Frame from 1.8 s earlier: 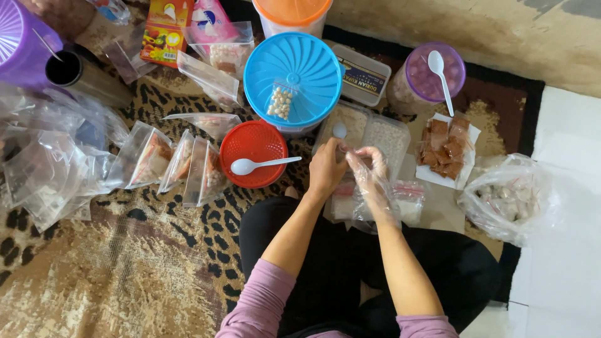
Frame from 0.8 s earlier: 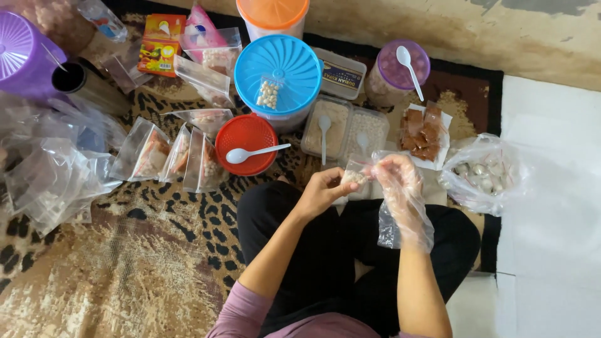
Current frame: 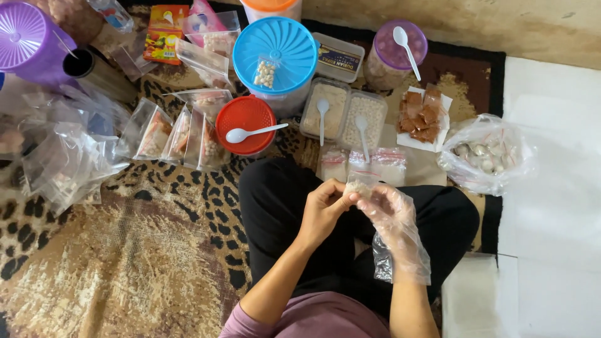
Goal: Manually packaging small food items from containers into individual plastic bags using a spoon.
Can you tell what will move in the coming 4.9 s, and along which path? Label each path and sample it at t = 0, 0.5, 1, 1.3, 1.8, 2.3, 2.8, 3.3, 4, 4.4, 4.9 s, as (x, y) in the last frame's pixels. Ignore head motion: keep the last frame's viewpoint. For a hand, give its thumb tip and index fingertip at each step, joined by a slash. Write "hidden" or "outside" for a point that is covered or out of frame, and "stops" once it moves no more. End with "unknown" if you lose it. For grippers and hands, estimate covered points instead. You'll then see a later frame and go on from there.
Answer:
small zip bag of beige powder: (360, 186) (358, 191) (362, 192) (359, 193) (358, 192) (354, 197) (355, 204) (355, 208) (355, 209) (353, 207) (366, 194)
left hand: (358, 195)/(354, 195) (357, 207)/(351, 195) (362, 205)/(358, 198) (359, 199)/(355, 193) (362, 204)/(354, 192) (358, 197)/(352, 191) (358, 197)/(355, 192) (363, 197)/(362, 191) (357, 194)/(356, 193) (357, 194)/(354, 195) (369, 209)/(363, 207)
right hand: (351, 201)/(360, 197) (355, 207)/(363, 199) (352, 201)/(356, 197) (349, 205)/(355, 193) (362, 202)/(366, 186) (348, 210)/(353, 183) (357, 196)/(357, 193) (358, 192)/(358, 191) (361, 196)/(363, 197) (355, 196)/(357, 199) (380, 188)/(379, 193)

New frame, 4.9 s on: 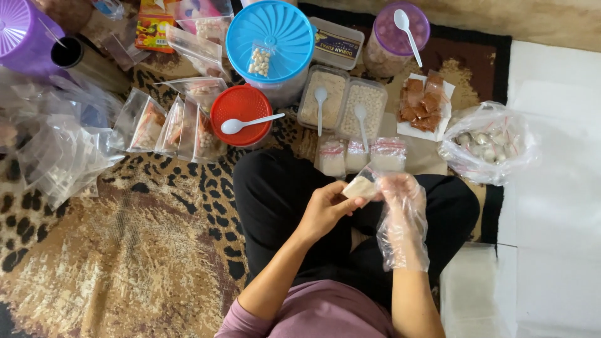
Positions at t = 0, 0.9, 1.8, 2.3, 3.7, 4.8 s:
small zip bag of beige powder: (363, 185) (361, 190) (278, 79) (262, 55) stops
left hand: (366, 201)/(360, 198) (359, 189)/(355, 186) (272, 84)/(270, 79) (255, 54)/(251, 49) (336, 142)/(335, 140) (311, 111)/(316, 103)
right hand: (377, 180)/(376, 184) (368, 175)/(371, 180) (367, 177)/(366, 170) (361, 170)/(362, 162) (400, 152)/(402, 148) (374, 135)/(388, 130)

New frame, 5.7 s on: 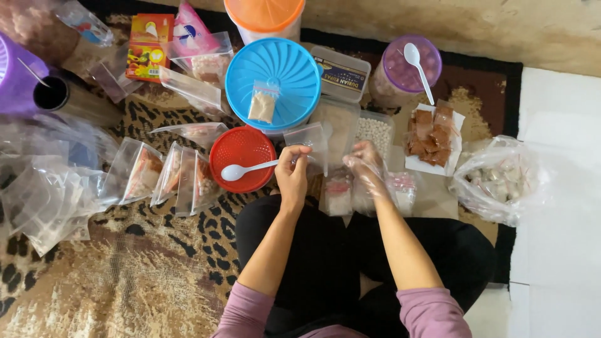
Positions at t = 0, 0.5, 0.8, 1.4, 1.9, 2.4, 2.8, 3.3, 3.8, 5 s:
small clear zip bag with red seal: (306, 146) (351, 198) (373, 240) (388, 266) (390, 267) (395, 271) (389, 247) (371, 246) (371, 245) (368, 225)
left hand: (304, 156)/(310, 149) (349, 197)/(346, 198) (351, 208)/(361, 208) (386, 257)/(384, 254) (388, 256)/(390, 252) (384, 273)/(383, 262) (377, 257)/(376, 253) (365, 247)/(366, 246) (361, 246)/(360, 247) (378, 276)/(398, 253)
right hand: (344, 158)/(353, 149) (355, 186)/(362, 172) (372, 231)/(371, 225) (382, 268)/(385, 257) (385, 266)/(386, 254) (388, 264)/(388, 255) (384, 251)/(405, 223) (386, 246)/(381, 249) (375, 251)/(377, 255) (379, 251)/(378, 245)

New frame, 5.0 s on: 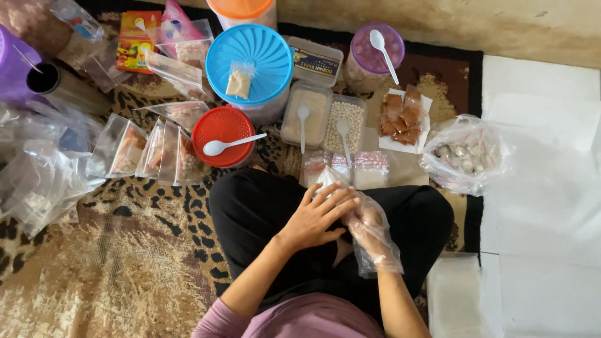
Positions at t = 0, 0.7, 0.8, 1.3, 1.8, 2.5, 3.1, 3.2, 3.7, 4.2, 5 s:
small clear zip bag with red seal: (332, 182) (330, 134) (327, 124) (316, 110) (309, 107) (312, 109) stops
small round purple lid: (377, 48) (377, 48) (377, 48) (376, 46) (376, 90) (345, 121) stops
white plastic spoon: (384, 54) (384, 54) (384, 54) (380, 55) (378, 104) (360, 117) (397, 53) (397, 55) (390, 55) (387, 53) (398, 56)
left hand: (344, 229)/(357, 201) (341, 149)/(338, 118) (335, 135)/(329, 111) (328, 116)/(319, 100) (321, 110)/(309, 95) (326, 114)/(311, 97) (329, 116)/(314, 98) stops
right hand: (344, 206)/(344, 201) (339, 135)/(330, 133) (358, 109)/(352, 109) (375, 73)/(380, 67) (378, 129)/(381, 118) (371, 118)/(364, 118) (400, 49)/(399, 56) (399, 52)/(399, 61) (389, 56)/(389, 52) (380, 52)/(384, 49) (396, 57)/(395, 51)

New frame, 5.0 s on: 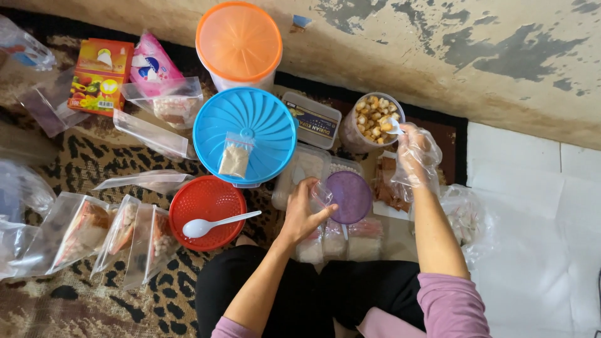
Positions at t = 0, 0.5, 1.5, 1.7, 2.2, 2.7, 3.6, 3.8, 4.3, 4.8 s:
small clear zip bag with red seal: (321, 195) (320, 197) (324, 198) (325, 197) (322, 199) (323, 199) (334, 201) (338, 198) (340, 190) (341, 190)
white plastic spoon: (402, 131) (395, 145) (401, 136) (399, 136) (389, 135) (358, 189) (358, 200) (359, 201) (360, 198) (364, 201)
left hand: (337, 208)/(317, 181) (337, 209)/(318, 181) (338, 213)/(321, 184) (337, 212)/(321, 183) (337, 211)/(316, 180) (338, 214)/(320, 184) (312, 182)/(336, 190) (313, 183)/(327, 195) (315, 189)/(326, 185) (315, 187)/(329, 189)
right hand: (402, 135)/(401, 128) (397, 151)/(396, 140) (411, 133)/(409, 141) (403, 135)/(400, 138) (391, 139)/(391, 136) (362, 190)/(359, 187) (361, 203)/(360, 201) (363, 206)/(368, 196) (371, 210)/(364, 202) (378, 209)/(371, 203)

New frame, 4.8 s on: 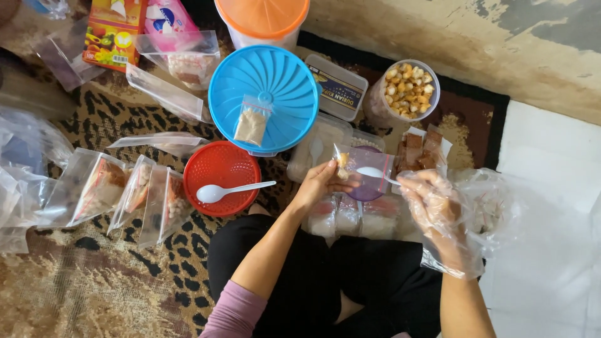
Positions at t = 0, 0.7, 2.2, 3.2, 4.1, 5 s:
small clear zip bag with red seal: (362, 165) (345, 157) (351, 164) (350, 165) (350, 168) (354, 169)
white plastic spoon: (387, 178) (446, 149) (438, 110) (421, 111) (405, 181) (391, 183)
left hand: (334, 160)/(349, 163) (320, 154)/(328, 154) (324, 153)/(333, 153) (326, 153)/(334, 154) (322, 156)/(332, 161) (324, 157)/(337, 158)
right hand: (402, 188)/(394, 182) (454, 160)/(453, 148) (449, 115)/(443, 115) (430, 118)/(427, 115) (421, 189)/(414, 182) (409, 190)/(398, 184)

